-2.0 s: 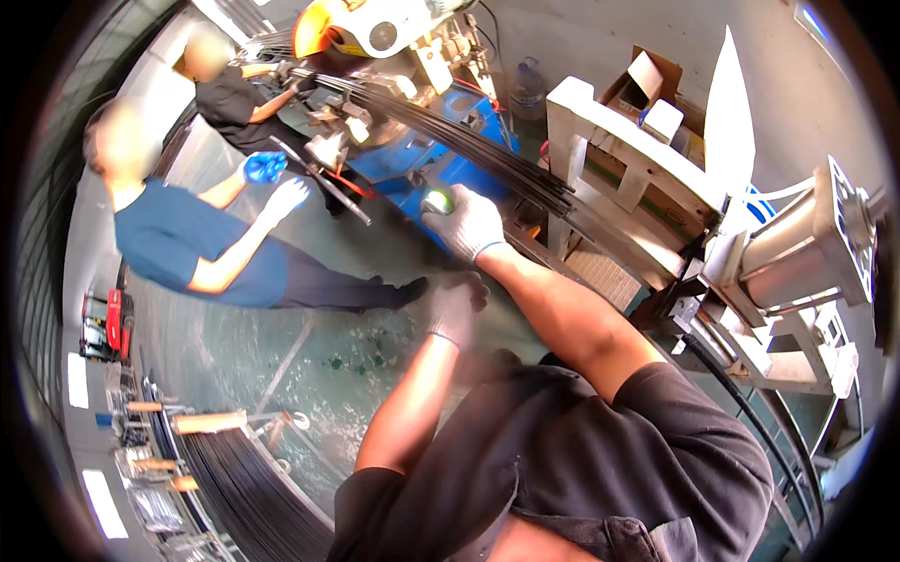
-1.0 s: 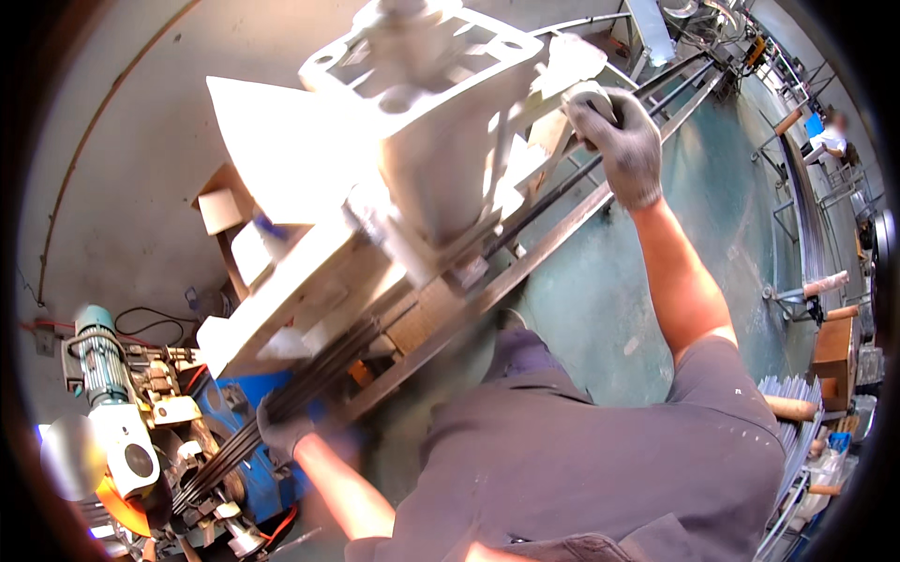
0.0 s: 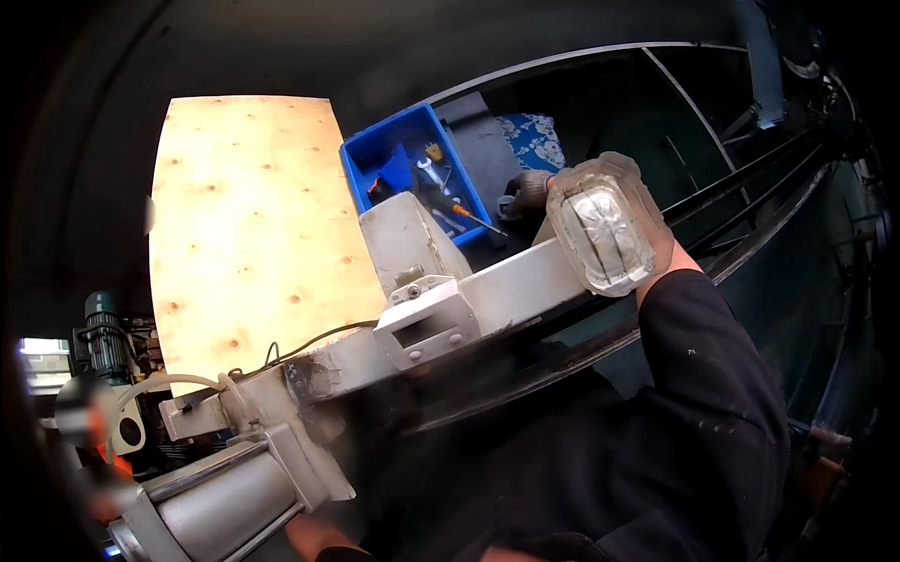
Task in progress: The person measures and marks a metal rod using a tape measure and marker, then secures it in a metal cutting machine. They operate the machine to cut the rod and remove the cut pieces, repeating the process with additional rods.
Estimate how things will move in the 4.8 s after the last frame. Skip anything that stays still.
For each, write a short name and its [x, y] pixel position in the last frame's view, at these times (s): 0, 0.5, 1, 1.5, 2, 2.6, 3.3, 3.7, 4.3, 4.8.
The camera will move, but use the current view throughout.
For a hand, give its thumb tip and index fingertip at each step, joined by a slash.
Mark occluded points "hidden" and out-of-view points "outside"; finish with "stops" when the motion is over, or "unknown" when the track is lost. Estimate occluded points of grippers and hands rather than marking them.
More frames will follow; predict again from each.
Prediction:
bundle of long dark metal rods: [207, 444] [202, 458] [219, 424] [264, 432] [375, 421] [542, 418] [788, 247] [824, 211] [847, 182] [852, 173]
left hand: [232, 419]/[233, 412] [271, 404]/[272, 399] [241, 387]/[240, 381] [257, 378]/[261, 357] [342, 414]/[342, 396] [454, 415]/[445, 380] [704, 268]/[701, 236] [775, 228]/[769, 206] [815, 198]/[811, 183] [828, 183]/[824, 171]
right hand: [519, 212]/[521, 195] [623, 200]/[622, 190] [482, 427]/[477, 413] [372, 471]/[364, 432] [439, 372]/[430, 364] [517, 325]/[492, 323] [756, 207]/[752, 206] [797, 188]/[793, 188] [823, 173]/[822, 173] [832, 160]/[829, 160]

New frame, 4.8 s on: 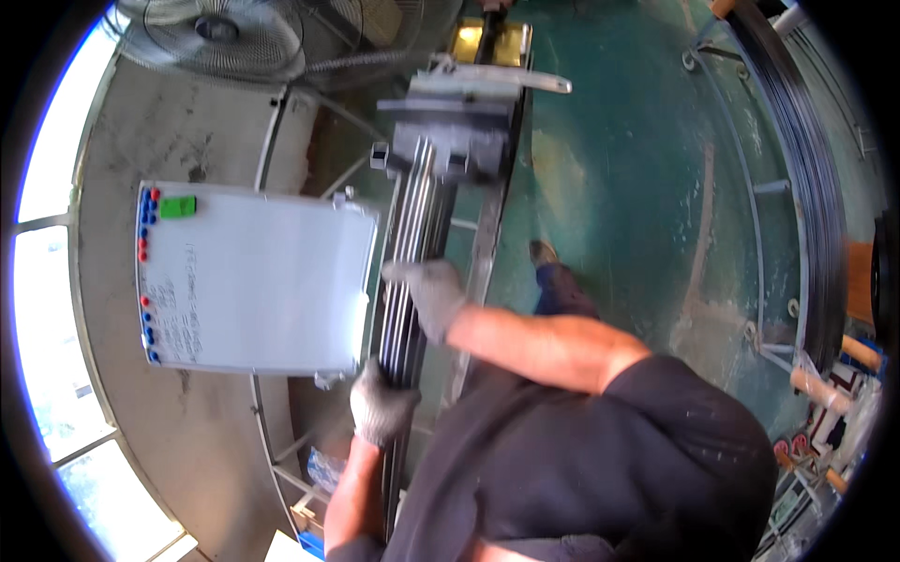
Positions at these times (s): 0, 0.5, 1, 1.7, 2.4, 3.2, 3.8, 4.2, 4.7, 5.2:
bundle of long dark metal rods: [401, 337] [408, 311] [408, 332] [407, 329] [406, 316] [408, 300] [411, 303] [419, 244] [424, 286] [409, 271]
left hand: [412, 389]/[389, 374] [419, 368]/[395, 358] [420, 405]/[398, 386] [404, 357]/[397, 342] [415, 343]/[406, 326] [410, 337]/[398, 326] [383, 296]/[370, 279] [435, 287]/[423, 271] [424, 278]/[408, 275] [410, 304]/[404, 299]
right hand: [388, 268]/[389, 275] [392, 246]/[394, 246] [410, 250]/[403, 256] [389, 285]/[395, 293] [415, 231]/[409, 268] [420, 204]/[419, 235] [432, 247]/[461, 229] [429, 241]/[445, 228] [415, 258]/[408, 246] [421, 226]/[426, 216]

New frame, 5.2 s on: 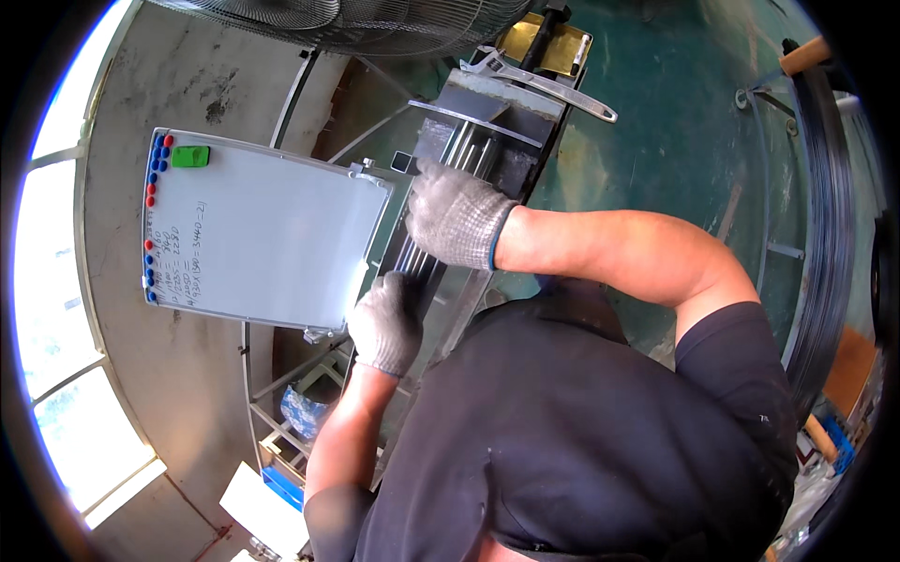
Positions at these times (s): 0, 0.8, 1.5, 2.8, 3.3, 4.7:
bundle of long dark metal rods: [412, 267] [413, 284] [409, 289] [412, 292] [411, 279] [409, 309]
left hand: [407, 295]/[402, 290] [399, 323]/[398, 298] [401, 315]/[392, 291] [414, 322]/[401, 292] [394, 294]/[386, 279] [420, 247]/[416, 236]
right hand: [432, 229]/[439, 218] [435, 237]/[435, 221] [419, 252]/[418, 244] [431, 252]/[439, 241] [422, 250]/[418, 243] [505, 204]/[513, 201]

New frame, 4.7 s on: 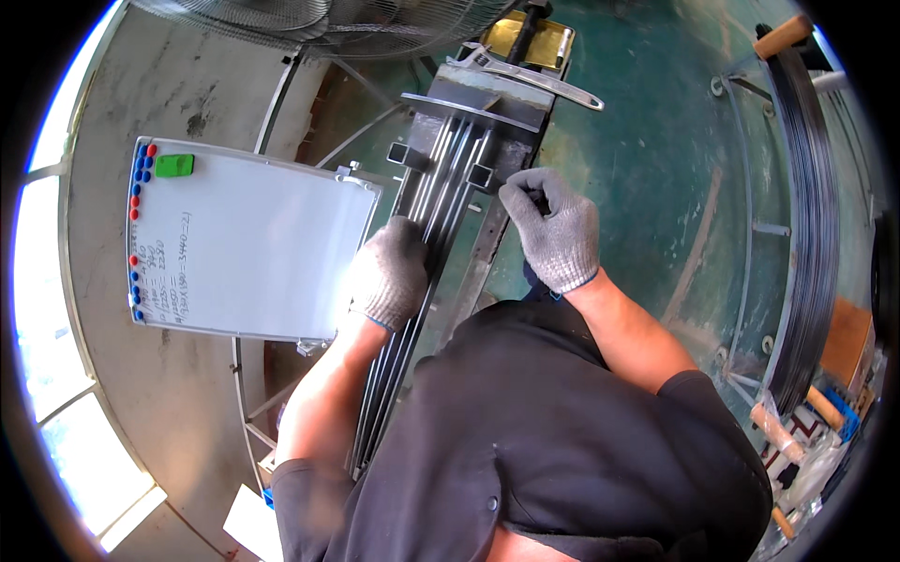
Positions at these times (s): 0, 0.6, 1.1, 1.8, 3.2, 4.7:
bundle of long dark metal rods: [411, 309] [428, 246] [430, 256] [392, 346] [389, 332] [361, 446]
left hand: [418, 244]/[413, 234] [435, 241]/[423, 230] [416, 259]/[414, 235] [363, 302]/[355, 286] [403, 365]/[378, 346] [413, 366]/[381, 350]
right hand: [506, 192]/[514, 190] [467, 187]/[483, 156] [464, 183]/[488, 140] [444, 160]/[452, 140] [417, 300]/[394, 290] [445, 273]/[397, 271]

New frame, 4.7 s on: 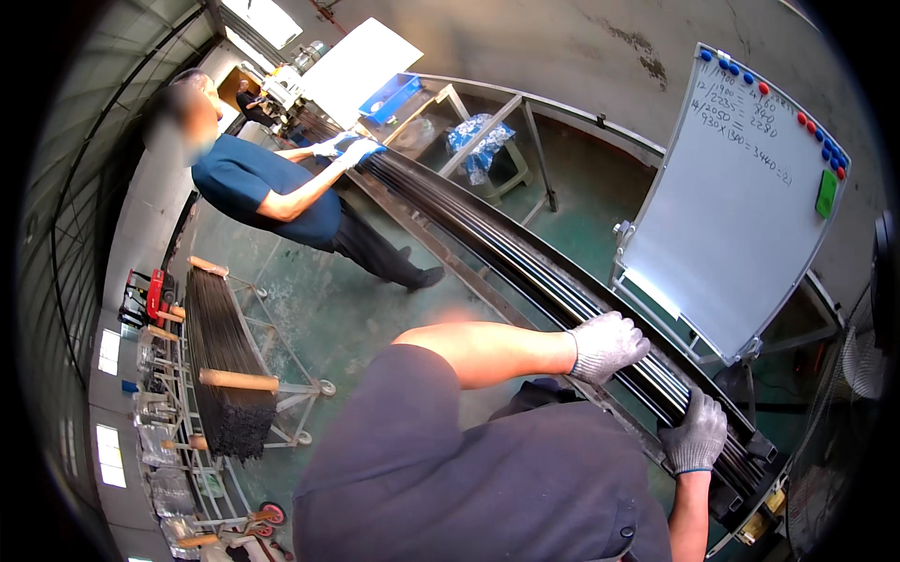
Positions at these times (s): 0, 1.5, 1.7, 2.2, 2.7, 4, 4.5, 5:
bundle of long dark metal rods: [520, 267] [629, 356] [635, 359] [635, 361] [634, 357] [613, 325] [628, 348] [628, 349]
left hand: [606, 372]/[631, 346] [563, 334]/[591, 312] [568, 339]/[595, 323] [575, 349]/[600, 330] [573, 348]/[599, 328] [562, 324]/[587, 307] stops
right hand: [671, 427]/[693, 392] [649, 418]/[672, 396] [648, 416]/[672, 394] stops

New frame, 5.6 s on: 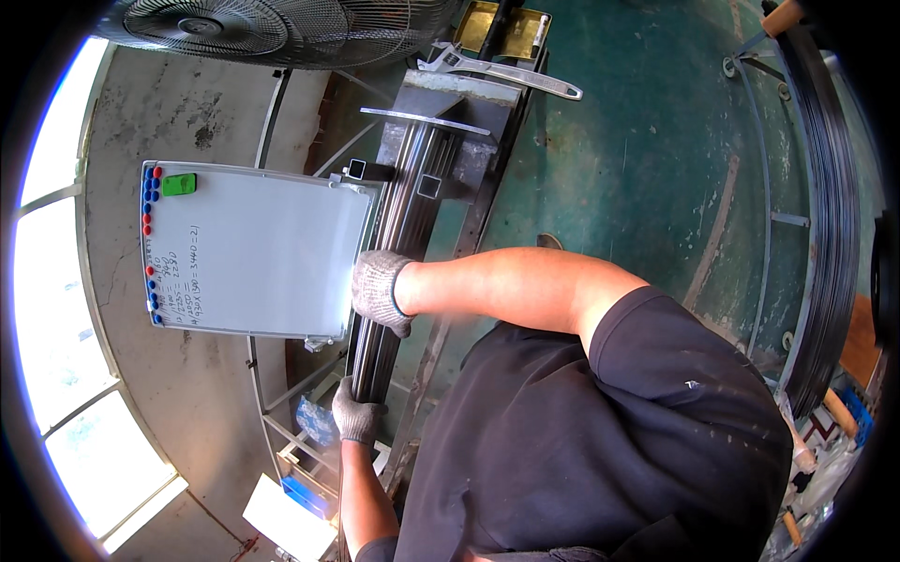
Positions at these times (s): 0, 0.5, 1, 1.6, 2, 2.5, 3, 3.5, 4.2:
bundle of long dark metal rods: [374, 355] [373, 356] [374, 356] [374, 358] [374, 357] [373, 357] [372, 357] [373, 356] [372, 419]
left hand: [384, 406]/[364, 387] [383, 407]/[364, 387] [383, 406]/[364, 388] [383, 407]/[365, 388] [383, 407]/[365, 385] [383, 407]/[365, 387] [383, 407]/[365, 386] [383, 405]/[365, 385] [398, 384]/[368, 375]
right hand: [409, 328]/[391, 305] [408, 328]/[391, 305] [408, 328]/[389, 305] [408, 328]/[390, 305] [409, 328]/[390, 305] [409, 328]/[391, 306] [409, 328]/[391, 307] [408, 326]/[391, 304] [420, 310]/[382, 281]

